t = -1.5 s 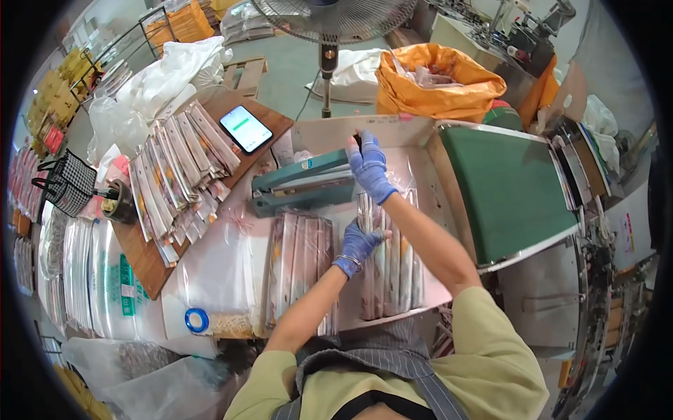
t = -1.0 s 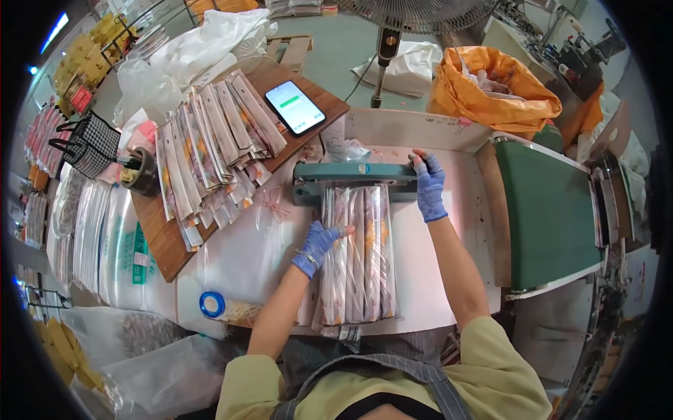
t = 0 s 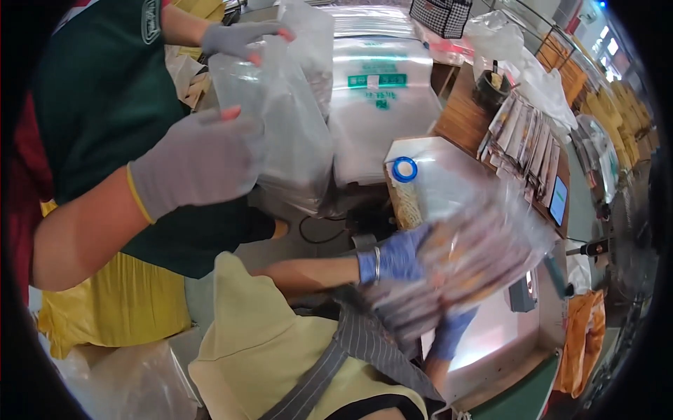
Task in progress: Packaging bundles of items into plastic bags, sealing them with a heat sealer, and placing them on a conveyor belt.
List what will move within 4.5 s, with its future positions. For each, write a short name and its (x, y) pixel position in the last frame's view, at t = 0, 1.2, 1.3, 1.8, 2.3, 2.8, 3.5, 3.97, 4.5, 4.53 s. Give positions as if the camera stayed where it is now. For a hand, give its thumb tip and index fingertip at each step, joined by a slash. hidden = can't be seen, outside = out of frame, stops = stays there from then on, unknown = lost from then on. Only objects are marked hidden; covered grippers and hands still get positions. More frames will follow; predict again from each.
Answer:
bagged bundle of wrapped chopsticks: (473, 257) (279, 39) (261, 49) (258, 134) (287, 118) hidden hidden hidden hidden hidden
bagged bundle of wrapped chopsticks: (452, 289) (298, 87) (277, 92) hidden hidden hidden hidden hidden hidden hidden
large translucent plastic sack: (282, 131) (284, 151) (275, 165) (269, 128) (275, 117) stops
left hand: (433, 276)/(437, 222) (326, 173)/(321, 158) (329, 171)/(326, 153) (299, 179)/(298, 167) (372, 185)/(368, 180) (477, 322)/(487, 323) outside outside unknown
right hand: (449, 296)/(474, 274) (360, 23)/(349, 24) (317, 58)/(314, 52) (273, 143)/(273, 121) (441, 181)/(436, 179) outside outside outside outside outside

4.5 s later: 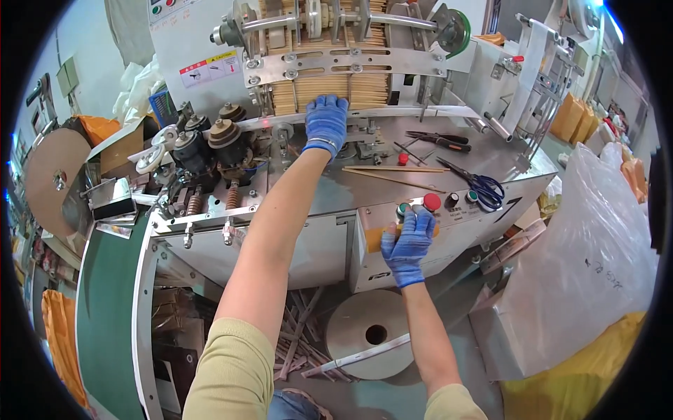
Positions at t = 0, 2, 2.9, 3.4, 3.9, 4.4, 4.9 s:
bundle of wrapped chopsticks: hidden (110, 275) (110, 275) (110, 275) (110, 275) (110, 275) (117, 312)

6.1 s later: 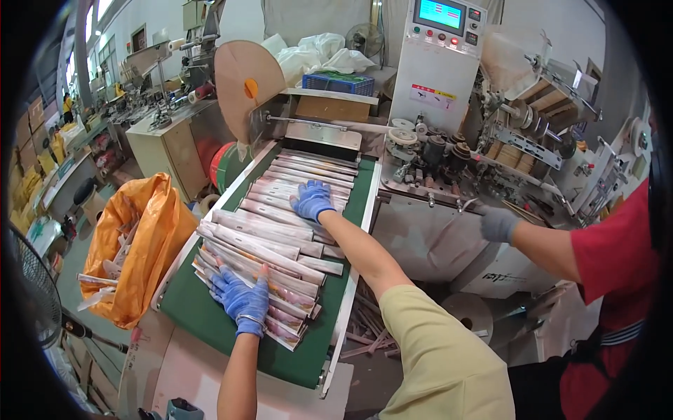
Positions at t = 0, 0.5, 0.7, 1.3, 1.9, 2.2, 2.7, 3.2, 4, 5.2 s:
bundle of wrapped chopsticks: (276, 252) (279, 240) (275, 244) (270, 251) (291, 244) (270, 261) (213, 377) outside outside outside
left hand: (264, 270)/(217, 261) (265, 244)/(222, 239) (261, 249)/(217, 245) (256, 259)/(212, 259) (267, 260)/(222, 257) (246, 263)/(202, 271) (228, 405)/(197, 382) outside outside outside
right hand: (293, 196)/(305, 186) (286, 202)/(301, 205) (286, 206)/(301, 209) (278, 220)/(293, 222) (317, 163)/(325, 153) (268, 210)/(278, 201) (224, 397)/(210, 374) outside outside outside

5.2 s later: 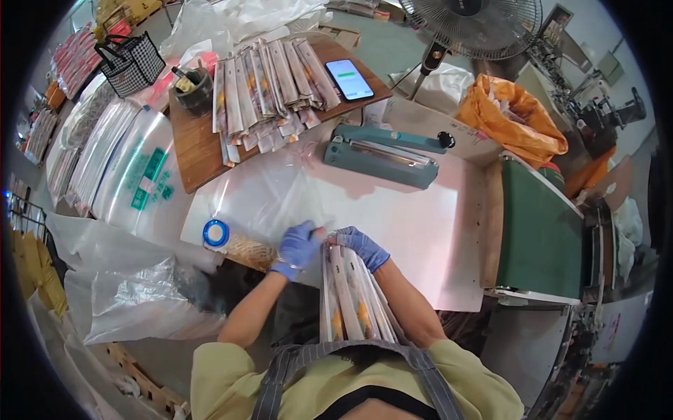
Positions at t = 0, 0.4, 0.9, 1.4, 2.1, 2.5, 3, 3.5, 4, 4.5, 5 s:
bundle of wrapped chopsticks: (352, 296) (365, 292) (354, 292) (379, 286) (424, 214) (414, 242) (379, 215) (378, 215) (356, 229) (372, 221) (372, 221)
small clear plastic bag: (289, 205) (310, 208) (324, 218) (378, 273) (426, 216) (418, 228) (380, 211) (378, 210) (357, 223) (371, 219) (371, 219)
small clear plastic bag: hidden hidden hidden hidden hidden hidden hidden hidden (260, 191) (297, 208) (328, 203)
left hand: (317, 230)/(309, 230) (300, 242)/(293, 230) (305, 253)/(316, 246) (349, 316)/(348, 313) (405, 181)/(414, 180) (427, 228)/(422, 200) (377, 187)/(372, 178) (296, 221)/(296, 218) (268, 201)/(263, 198) (289, 198)/(286, 191) (293, 211)/(295, 192)
right hand: (332, 237)/(327, 243) (358, 240)/(352, 245) (341, 234)/(343, 210) (403, 305)/(390, 295) (450, 216)/(467, 201) (456, 146)/(458, 146) (441, 143)/(441, 140) (437, 148)/(442, 143) (361, 229)/(372, 210) (338, 209)/(340, 204) (344, 180)/(364, 157)

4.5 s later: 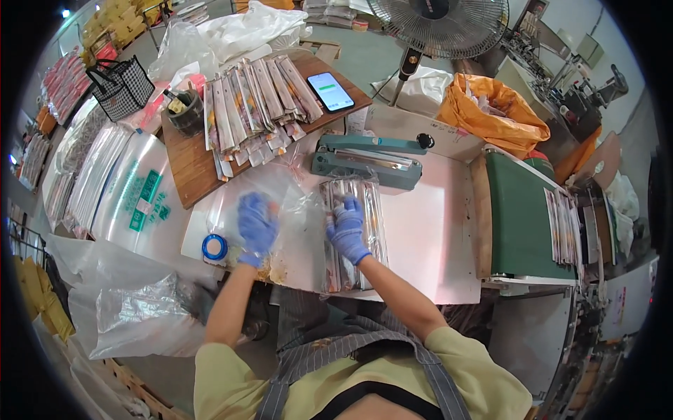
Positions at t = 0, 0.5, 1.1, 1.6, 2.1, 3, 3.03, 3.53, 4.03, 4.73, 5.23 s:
bundle of wrapped chopsticks: (563, 226) (563, 226) (563, 226) (563, 226) (565, 230) (555, 225) (555, 224) (545, 216) (502, 199) (486, 216) (400, 306)
small clear plastic bag: (289, 215) (308, 211) stops
single paper chopstick packet: hidden hidden hidden (553, 286) (568, 245) hidden hidden hidden hidden hidden hidden
left hand: (281, 208)/(278, 202) (286, 221)/(286, 202) (442, 244)/(456, 237) (519, 227)/(527, 205) unknown
right hand: (328, 215)/(330, 211) (332, 188)/(349, 164) (556, 266)/(562, 260) (558, 313)/(560, 308) (570, 276)/(573, 275) (574, 229)/(580, 234) (576, 232)/(581, 238) (548, 206)/(553, 212) (495, 211)/(488, 198) (465, 248)/(481, 196) (401, 242)/(386, 232)

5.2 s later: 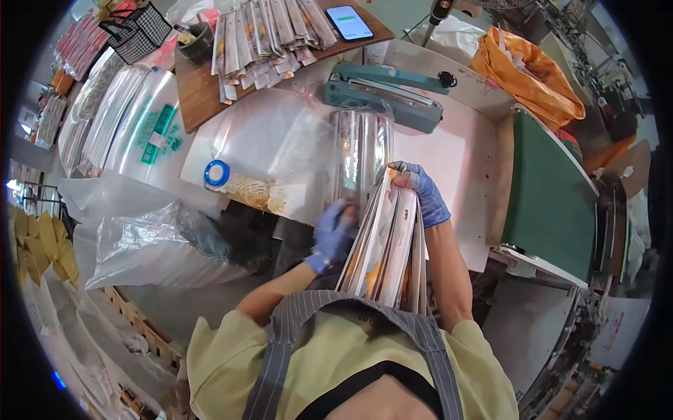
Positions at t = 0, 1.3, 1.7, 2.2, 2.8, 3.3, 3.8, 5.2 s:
bundle of wrapped chopsticks: (360, 157) (360, 157) (360, 157) (360, 157) (360, 157) (368, 213) (39, 134) hidden
bundle of wrapped chopsticks: (389, 247) (457, 172) (462, 168) (424, 188) (364, 164) (354, 200) (80, 131) (156, 254)
small clear plastic bag: (360, 153) (360, 153) (360, 153) (360, 153) (360, 153) (368, 213) (42, 128) hidden
small clear plastic bag: (294, 147) (455, 191) (468, 175) (425, 178) (366, 156) (352, 195) (58, 163) (151, 258)
large translucent plastic sack: (153, 250) (153, 250) (153, 250) (153, 250) (153, 250) (153, 250) (142, 254) (141, 264)
left hand: (353, 208)/(355, 202) (429, 130)/(442, 112) (467, 153)/(456, 135) (433, 143)/(432, 136) (346, 150)/(319, 138) (345, 227)/(331, 200) (128, 235)/(128, 228) (123, 293)/(103, 274)
right hand: (403, 179)/(389, 167) (496, 214)/(498, 209) (505, 156)/(513, 147) (435, 57)/(435, 57) (439, 91)/(438, 88) (379, 235)/(387, 198) (61, 171)/(51, 130) (163, 252)/(154, 243)

